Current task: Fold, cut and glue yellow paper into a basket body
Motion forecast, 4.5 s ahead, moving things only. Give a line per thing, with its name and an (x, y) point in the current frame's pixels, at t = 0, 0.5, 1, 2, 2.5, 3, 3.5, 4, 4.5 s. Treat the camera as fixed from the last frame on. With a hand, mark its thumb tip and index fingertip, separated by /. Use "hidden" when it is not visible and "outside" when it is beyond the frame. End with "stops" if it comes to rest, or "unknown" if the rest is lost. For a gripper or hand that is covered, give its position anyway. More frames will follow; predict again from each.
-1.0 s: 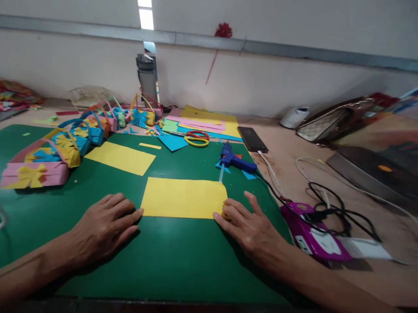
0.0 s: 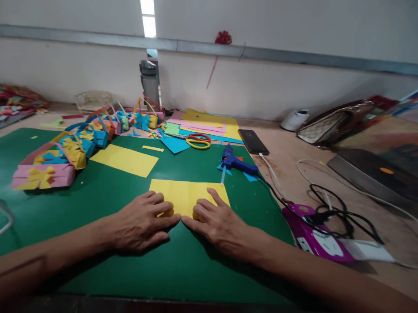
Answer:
creased yellow paper sheet: (188, 199) (187, 200) (185, 202) (186, 198) (173, 196) (176, 199) (174, 200) stops
left hand: (170, 235)/(179, 222) (156, 228)/(165, 222) (131, 226)/(145, 222) (199, 226)/(203, 220) (185, 211)/(188, 214) (189, 247)/(193, 228) (190, 246)/(193, 232) stops
right hand: (197, 224)/(182, 219) (217, 226)/(203, 221) (251, 229)/(231, 223) (235, 229)/(233, 235) (212, 231)/(208, 225) (210, 226)/(210, 235) (206, 218)/(208, 230) (203, 216)/(205, 227) (198, 211)/(205, 219)

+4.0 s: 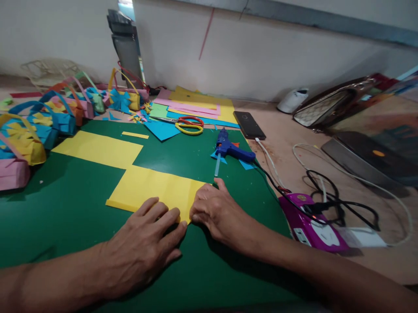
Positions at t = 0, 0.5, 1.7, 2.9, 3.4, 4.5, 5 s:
right hand: (196, 211)/(198, 223) (190, 205)/(198, 214) (194, 200)/(199, 213) (194, 199)/(200, 209) (200, 204)/(193, 205) (199, 213)/(193, 206) (201, 203)/(193, 204)

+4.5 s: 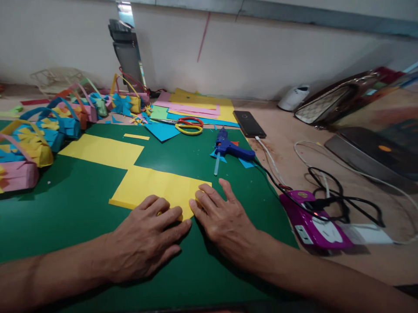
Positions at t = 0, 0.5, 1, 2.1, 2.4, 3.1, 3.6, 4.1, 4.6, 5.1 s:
right hand: (199, 211)/(193, 204) (201, 201)/(193, 202) (191, 197)/(196, 206) (195, 196)/(195, 204) (194, 196)/(195, 204) (194, 196)/(194, 203) (193, 196)/(195, 203) (201, 189)/(197, 194) (209, 220)/(195, 209) (221, 206)/(207, 199)

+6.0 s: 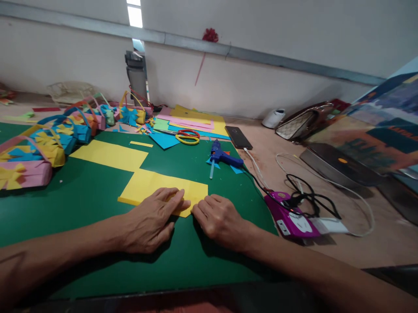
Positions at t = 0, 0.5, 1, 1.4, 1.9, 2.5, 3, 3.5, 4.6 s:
left hand: (171, 222)/(192, 192) (171, 220)/(191, 194) (172, 219)/(190, 194) (170, 218)/(190, 191) (170, 218)/(190, 192) (170, 219)/(191, 192) (178, 226)/(191, 219) (178, 227)/(192, 217) (175, 230)/(195, 219)
right hand: (196, 213)/(197, 220) (190, 220)/(192, 223) (195, 205)/(196, 212) (191, 218)/(195, 221) (195, 209)/(197, 215) (190, 225)/(194, 226) (197, 199)/(196, 205) (201, 201)/(190, 201) (219, 195)/(210, 190)

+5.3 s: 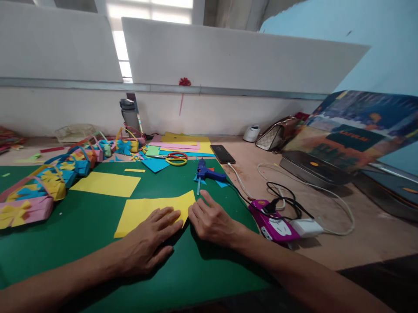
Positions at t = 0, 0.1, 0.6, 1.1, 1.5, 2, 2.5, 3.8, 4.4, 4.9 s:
creased yellow paper sheet: (155, 211) (165, 208) (189, 203) (186, 200) (179, 204) (175, 208) (176, 206) stops
left hand: (170, 246)/(188, 222) (172, 246)/(187, 219) (174, 226)/(183, 205) (165, 210)/(171, 199) (165, 234)/(168, 236) (167, 239)/(171, 243) (166, 232)/(168, 240) (169, 219)/(165, 227) (167, 216)/(164, 225) (166, 218)/(163, 226)
right hand: (193, 212)/(194, 213) (202, 205)/(202, 208) (207, 205)/(204, 207) (180, 224)/(183, 224) (184, 234)/(182, 232) (188, 244)/(182, 247) (187, 238)/(178, 245) (198, 255)/(178, 234) (197, 257)/(178, 236) (197, 253)/(178, 237)

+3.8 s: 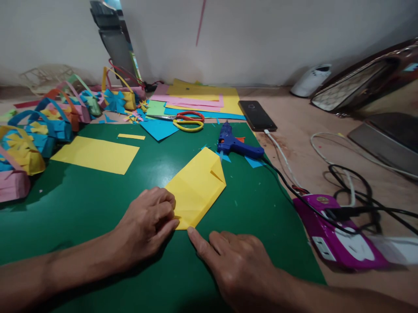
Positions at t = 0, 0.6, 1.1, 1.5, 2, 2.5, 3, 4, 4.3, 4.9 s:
creased yellow paper sheet: (190, 191) (190, 191) (189, 192) (189, 192) (188, 193) (185, 194) stops
left hand: (176, 213)/(171, 223) (174, 209)/(169, 221) (172, 209)/(168, 220) (170, 209)/(166, 216) (174, 228)/(183, 228) (179, 274)/(185, 233) (177, 266)/(179, 236) (174, 264)/(176, 239) (174, 264)/(176, 239) (174, 263)/(183, 233)
right hand: (213, 258)/(189, 230) (213, 259)/(188, 231) (212, 255)/(188, 232) (207, 252)/(188, 231) (205, 250)/(188, 231) (205, 247)/(191, 233) (200, 227)/(201, 233) (195, 241)/(202, 243) (196, 243)/(201, 242) (201, 240)/(193, 226)

